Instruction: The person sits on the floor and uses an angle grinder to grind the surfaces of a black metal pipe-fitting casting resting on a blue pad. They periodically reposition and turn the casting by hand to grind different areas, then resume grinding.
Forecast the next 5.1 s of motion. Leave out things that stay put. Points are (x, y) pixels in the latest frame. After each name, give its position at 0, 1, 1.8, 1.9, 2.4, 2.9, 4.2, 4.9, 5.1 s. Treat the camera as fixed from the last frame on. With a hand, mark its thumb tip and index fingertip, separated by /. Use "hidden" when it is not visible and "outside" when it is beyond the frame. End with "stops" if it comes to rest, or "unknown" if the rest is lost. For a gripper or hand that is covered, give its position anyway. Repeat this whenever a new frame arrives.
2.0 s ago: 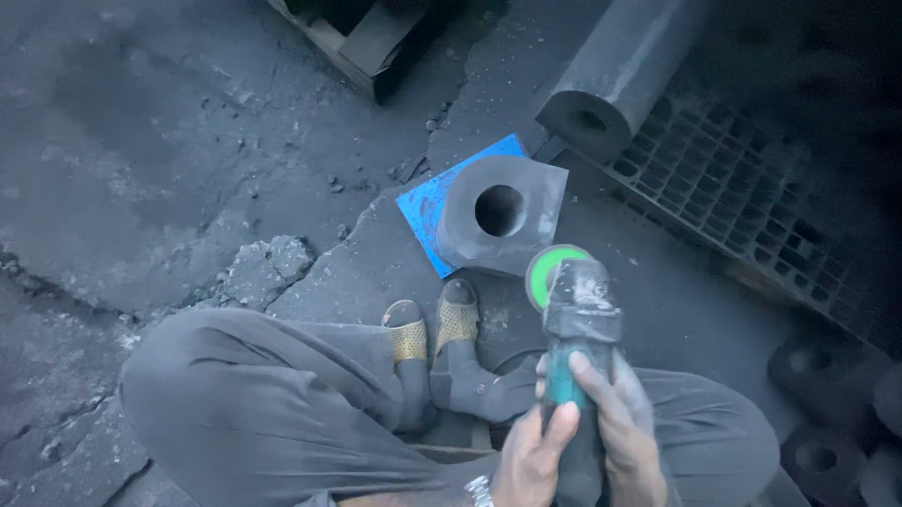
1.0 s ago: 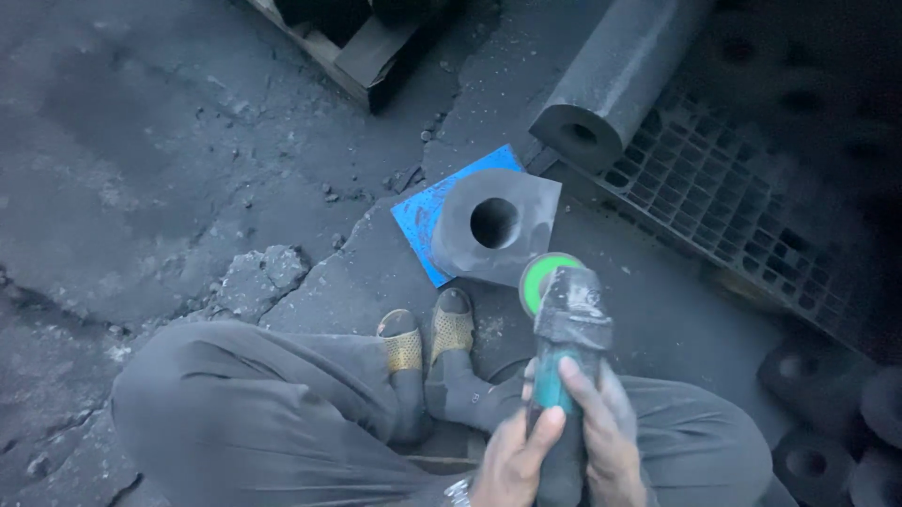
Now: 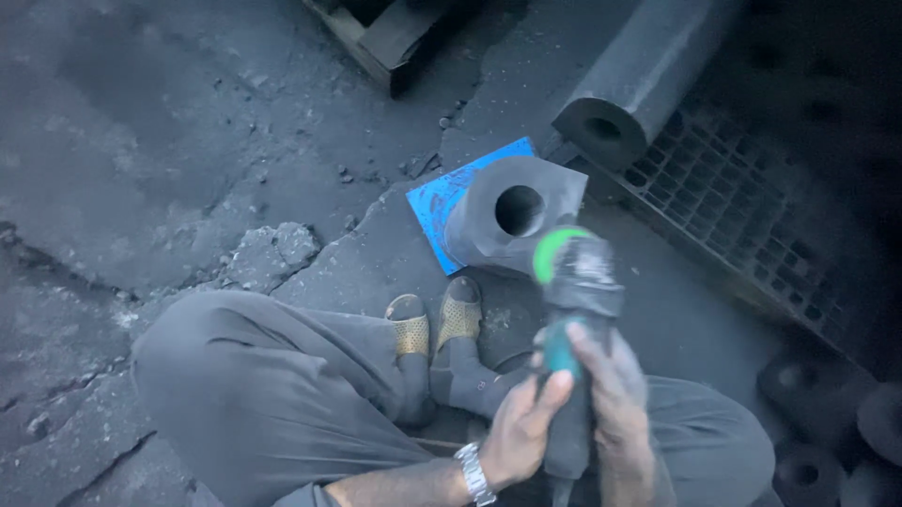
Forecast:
angle grinder with green disc: (576, 331) (589, 329) (588, 357) (563, 353) (543, 346) (544, 340) (531, 304) (565, 355) (559, 343)
left hand: (558, 378)/(573, 385) (570, 379)/(583, 385) (563, 411)/(575, 401) (551, 406)/(570, 401) (531, 398)/(560, 386) (528, 390)/(555, 379) (514, 347)/(545, 356) (539, 394)/(557, 400) (536, 392)/(558, 391)
right hand: (579, 331)/(560, 326) (587, 327)/(572, 319) (587, 359)/(571, 352) (562, 357)/(547, 349) (539, 348)/(530, 340) (538, 343)/(531, 334) (526, 302)/(518, 297) (563, 358)/(548, 348) (555, 344)/(544, 333)

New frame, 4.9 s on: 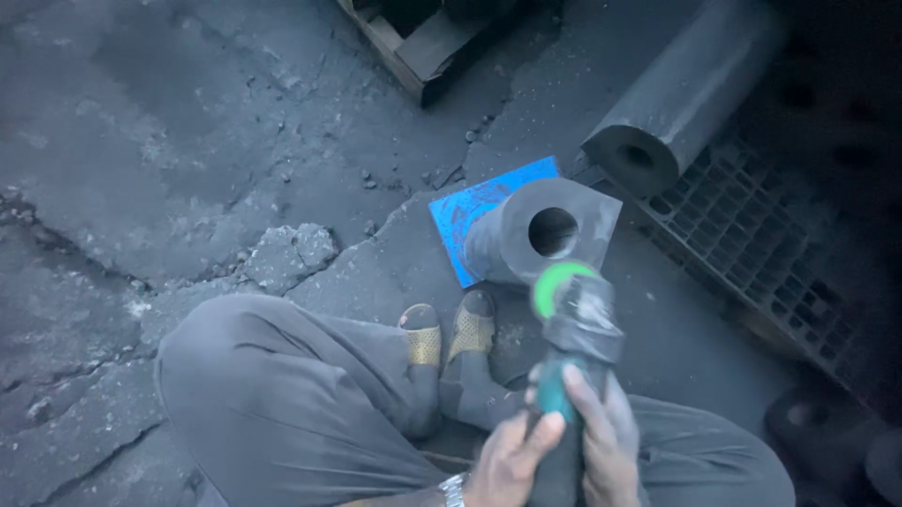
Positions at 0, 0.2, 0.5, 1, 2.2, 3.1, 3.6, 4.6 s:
angle grinder with green disc: (576, 369) (571, 356) (583, 370) (578, 356) (655, 408) (615, 346) (593, 352) (587, 342)
left hand: (551, 408)/(566, 413) (548, 405)/(567, 404) (556, 414)/(573, 395) (551, 397)/(562, 415) (583, 308)/(558, 243) (609, 413)/(618, 401) (596, 422)/(609, 404) (571, 415)/(591, 395)
right hand: (574, 372)/(558, 361) (567, 357)/(555, 346) (580, 372)/(562, 365) (577, 354)/(563, 345) (687, 406)/(643, 381) (623, 339)/(599, 333) (594, 345)/(582, 336) (588, 344)/(573, 342)

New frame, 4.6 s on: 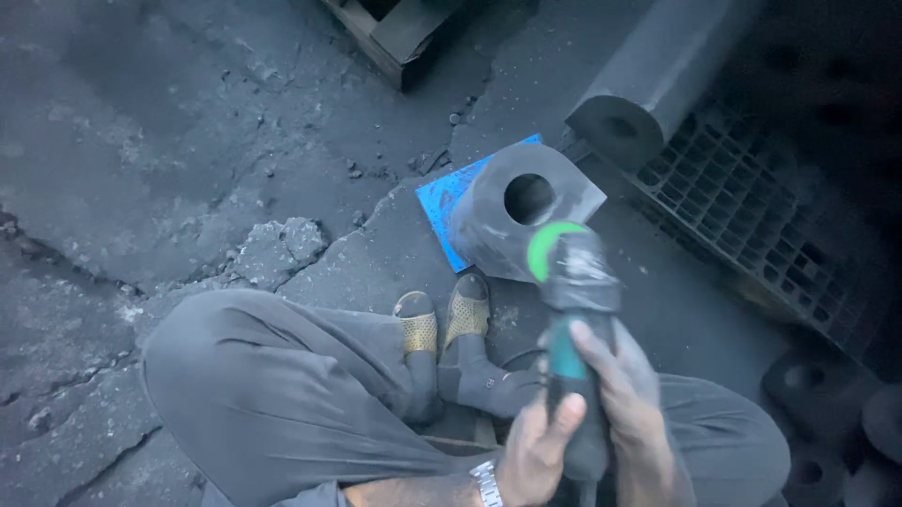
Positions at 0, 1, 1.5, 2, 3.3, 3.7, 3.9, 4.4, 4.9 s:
angle grinder with green disc: (579, 330) (590, 359) (587, 356) (579, 348) (580, 343) (548, 320) (560, 327) (583, 341) (593, 350)
left hand: (564, 403)/(585, 383) (573, 425)/(585, 403) (567, 429)/(579, 408) (568, 420)/(585, 408) (556, 410)/(576, 386) (536, 388)/(561, 365) (547, 399)/(569, 378) (572, 406)/(588, 397) (578, 424)/(590, 402)
right hand: (580, 332)/(565, 330) (589, 349)/(570, 345) (587, 348)/(568, 347) (582, 346)/(564, 345) (574, 336)/(559, 333) (548, 318)/(539, 317) (561, 322)/(547, 323) (588, 335)/(569, 333) (597, 347)/(577, 340)

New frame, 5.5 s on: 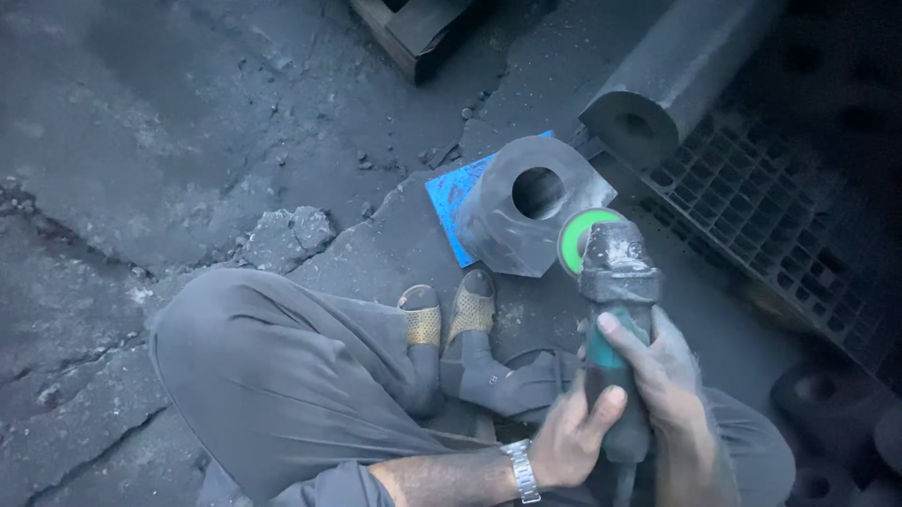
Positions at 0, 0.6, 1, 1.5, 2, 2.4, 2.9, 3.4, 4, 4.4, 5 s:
angle grinder with green disc: (617, 321) (608, 326) (609, 326) (583, 336) (605, 339) (622, 359) (586, 354) (586, 345) (589, 334) (576, 329) (572, 326)
left hand: (615, 394)/(612, 370) (607, 404)/(608, 362) (604, 401)/(607, 360) (592, 412)/(592, 369) (595, 411)/(595, 361) (611, 438)/(602, 384) (573, 414)/(587, 397) (570, 406)/(585, 392) (559, 393)/(581, 381) (552, 386)/(572, 383) (557, 385)/(579, 385)
right hand: (603, 320)/(604, 315) (588, 331)/(597, 318) (588, 331)/(595, 320) (568, 336)/(580, 326) (591, 336)/(591, 336) (635, 370)/(601, 351) (590, 362)/(566, 353) (591, 351)/(567, 342) (583, 343)/(566, 334) (574, 339)/(559, 329) (572, 333)/(555, 328)

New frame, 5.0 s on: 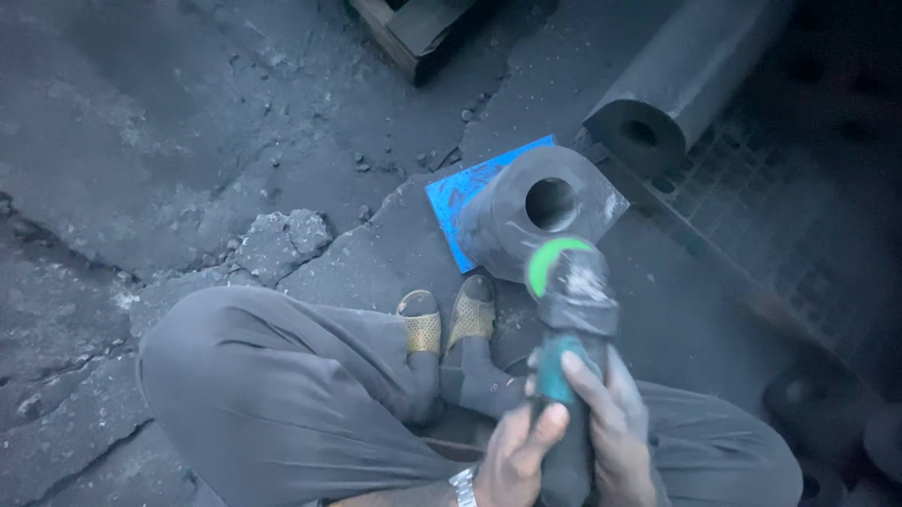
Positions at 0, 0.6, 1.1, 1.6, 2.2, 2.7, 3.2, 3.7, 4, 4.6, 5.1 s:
angle grinder with green disc: (574, 349) (580, 346) (579, 356) (557, 339) (543, 309) (647, 397) (661, 394) (667, 397) (655, 395) (581, 377) (595, 366)
left hand: (560, 415)/(580, 409) (554, 403)/(574, 400) (555, 420)/(578, 413) (542, 400)/(565, 390) (527, 365)/(550, 383) (568, 364)/(542, 329) (602, 183)/(569, 104) (574, 304)/(586, 242) (522, 282)/(546, 224) (554, 421)/(531, 410) (581, 420)/(566, 397)
right hand: (575, 358)/(556, 349) (574, 356)/(557, 344) (574, 361)/(555, 350) (557, 344)/(540, 336) (546, 318)/(527, 314) (676, 405)/(621, 372) (695, 405)/(649, 367) (699, 407)/(658, 367) (689, 408)/(643, 361) (591, 384)/(568, 366) (597, 368)/(574, 353)

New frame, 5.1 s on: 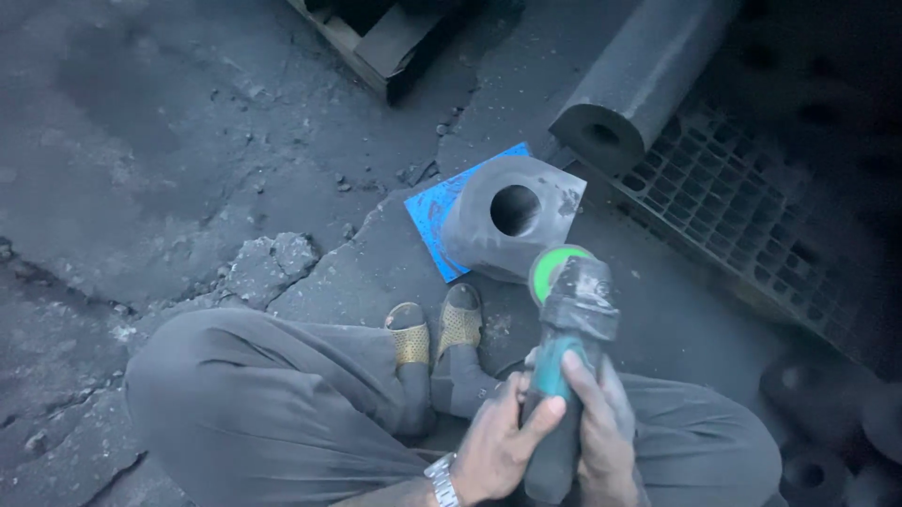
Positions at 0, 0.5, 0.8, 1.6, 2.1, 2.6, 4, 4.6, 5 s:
angle grinder with green disc: (569, 355) (570, 345) (578, 341) (642, 382) (646, 379) (618, 320) (675, 359) (662, 368) (644, 370)
left hand: (555, 406)/(546, 388) (556, 394)/(553, 377) (566, 394)/(554, 377) (588, 163)/(557, 105) (571, 350)/(582, 299) (623, 428)/(620, 404) (572, 346)/(545, 280) (617, 196)/(611, 134) (579, 429)/(570, 396)
right hand: (571, 356)/(551, 346) (571, 347)/(557, 335) (577, 348)/(561, 338) (673, 386)/(631, 355) (674, 388)/(634, 353) (606, 332)/(603, 311) (674, 351)/(661, 339) (675, 365)/(654, 348) (648, 368)/(635, 352)

